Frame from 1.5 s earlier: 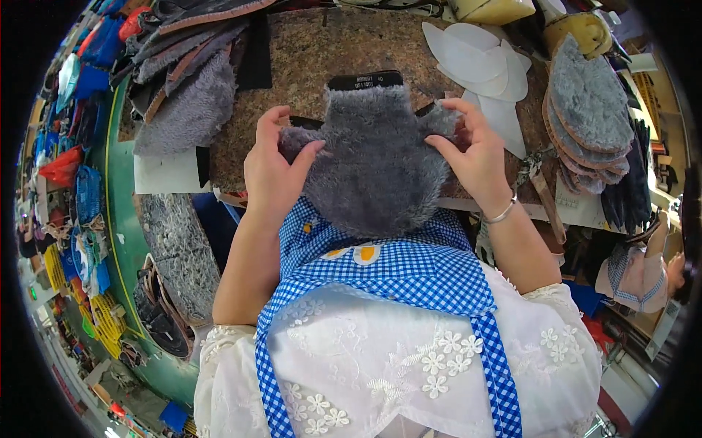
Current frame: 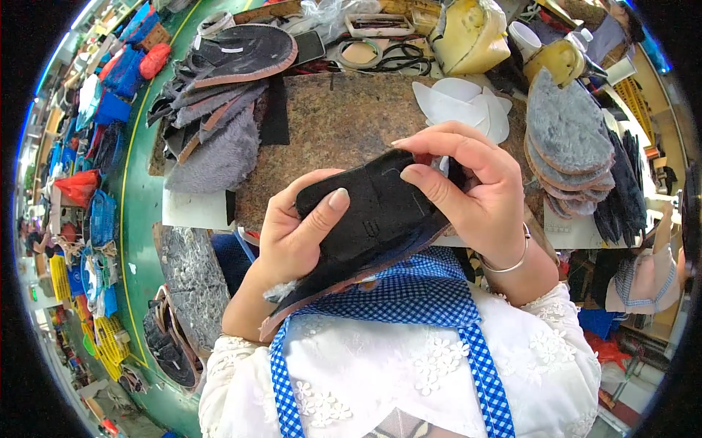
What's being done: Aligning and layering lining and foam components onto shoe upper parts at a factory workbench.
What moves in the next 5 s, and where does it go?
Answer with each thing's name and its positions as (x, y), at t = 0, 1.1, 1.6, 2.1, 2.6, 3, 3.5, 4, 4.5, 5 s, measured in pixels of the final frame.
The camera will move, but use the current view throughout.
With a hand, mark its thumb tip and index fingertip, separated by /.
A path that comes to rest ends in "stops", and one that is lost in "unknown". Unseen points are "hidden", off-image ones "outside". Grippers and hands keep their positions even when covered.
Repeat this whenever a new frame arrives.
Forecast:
black shoe upper with grey fur lining: (367, 224) (374, 223) (472, 105) (587, 125) (590, 136) stops
black shoe upper with grey fur lining: (244, 53) (244, 53) (244, 53) (239, 59) (369, 157) (368, 177) stops
white crescent toe insert: hidden hidden hidden hidden (453, 105) (442, 109) (443, 115) (440, 111) (380, 83) (376, 214)
left hand: (339, 198)/(350, 175) (384, 234)/(382, 196) (315, 108)/(309, 94) (197, 57)/(183, 55) (305, 98)/(310, 61) (379, 249)/(391, 218) (331, 187)/(335, 171) (422, 108)/(420, 119) (359, 97)/(360, 87) (348, 222)/(333, 204)
right hand: (412, 173)/(409, 152) (405, 154)/(405, 162) (517, 145)/(522, 128) (566, 129)/(579, 122) (462, 125)/(471, 102) (461, 132)/(469, 108) (468, 122)/(462, 104) (455, 124)/(450, 106) (429, 133)/(433, 113) (408, 206)/(409, 199)

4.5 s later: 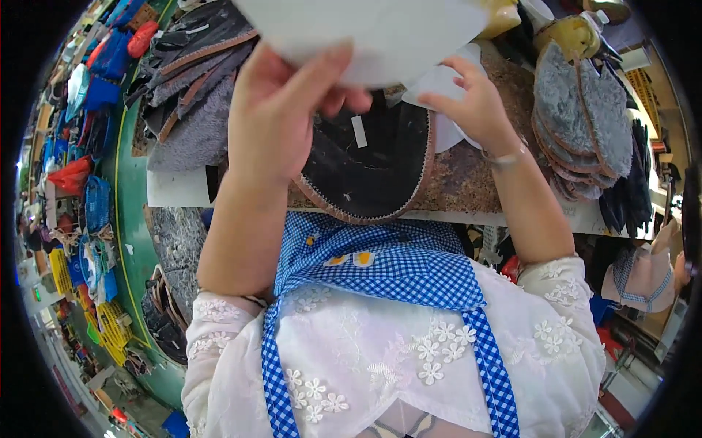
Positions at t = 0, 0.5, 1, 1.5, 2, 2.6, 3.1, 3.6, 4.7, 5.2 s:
black shoe upper with grey fur lining: (364, 153) (364, 153) (356, 150) (307, 168) (334, 185) (346, 159) (319, 105) (358, 284) (360, 206) (353, 175)
white crescent toe insert: (367, 33) (368, 186) (368, 186) (331, 213) (360, 237) (364, 224) (359, 211) hidden hidden hidden
left hand: (339, 50)/(343, 39) (337, 194)/(320, 175) (332, 111)/(302, 93) (272, 147)/(263, 119) (312, 151)/(308, 118) (306, 136)/(313, 113) (308, 170)/(310, 159) (316, 153)/(300, 124) (297, 118)/(308, 116) (301, 164)/(285, 146)
right hand: (429, 96)/(434, 74) (404, 178)/(405, 169) (431, 114)/(435, 96) (434, 82)/(437, 71) (391, 120)/(381, 117) (389, 126)/(389, 102) (394, 156)/(389, 137) (375, 156)/(376, 135) (359, 114)/(359, 104) (415, 146)/(430, 115)

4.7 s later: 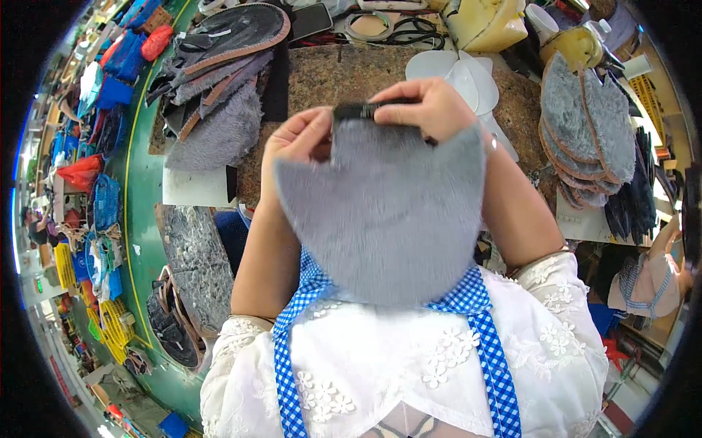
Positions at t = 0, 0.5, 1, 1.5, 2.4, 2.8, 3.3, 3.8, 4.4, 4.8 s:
black shoe upper with grey fur lining: (382, 203) (374, 177) (372, 167) (545, 79) (606, 110) stops
black shoe upper with grey fur lining: (230, 33) (230, 33) (230, 33) (244, 29) (366, 156) (373, 171) (373, 171) (373, 171) (373, 171) (357, 155)
white crescent toe insert: (461, 83) (461, 83) (461, 83) (455, 88) (449, 92) (455, 89) (503, 90) (367, 193) stops
left hand: (323, 119)/(333, 119) (323, 165)/(307, 147) (323, 152)/(287, 128) (197, 30)/(163, 50) (347, 102)/(353, 78) (419, 96)/(424, 92) (436, 95)/(434, 85) (329, 189)/(320, 181) (270, 150)/(262, 147) (322, 106)/(304, 107)
right hand: (381, 118)/(381, 110) (431, 152)/(446, 124) (411, 213)/(395, 196) (583, 162)/(588, 139) (448, 99)/(474, 70) (462, 83)/(472, 76) (530, 94)/(533, 84) (402, 180)/(410, 177) (512, 113)/(524, 119) (478, 108)/(485, 100)

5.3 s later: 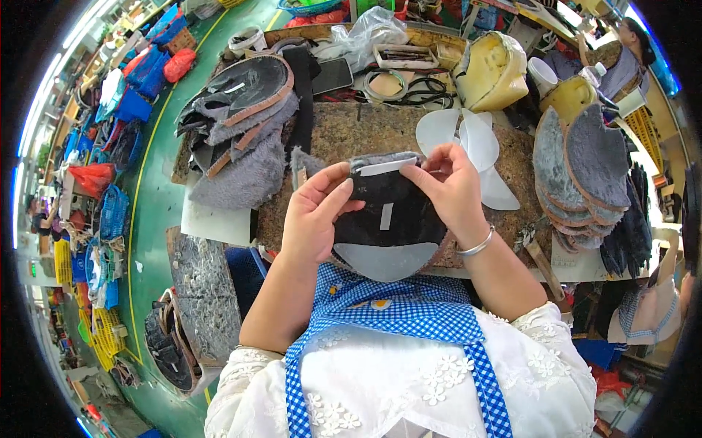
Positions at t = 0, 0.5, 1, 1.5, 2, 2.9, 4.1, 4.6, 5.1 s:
black shoe upper with grey fur lining: (386, 217) (397, 217) (381, 295) (390, 288) (395, 287) (385, 224) (367, 191) (410, 192) (402, 288)
white crescent toe insert: (385, 261) (400, 265) hidden hidden hidden hidden hidden hidden hidden
left hand: (353, 186)/(352, 170) (363, 190)/(368, 174) (367, 218)/(363, 202) (358, 204)/(365, 161) (377, 196)/(375, 191) (333, 215)/(315, 190) (350, 194)/(345, 170) (372, 242)/(387, 213) (370, 322)/(371, 253)
right hand: (403, 170)/(420, 166) (422, 180)/(414, 169) (449, 180)/(434, 171) (416, 205)/(420, 194) (418, 196)/(417, 187) (431, 217)/(443, 188) (411, 192)/(406, 157) (434, 227)/(432, 210) (437, 317)/(432, 317)

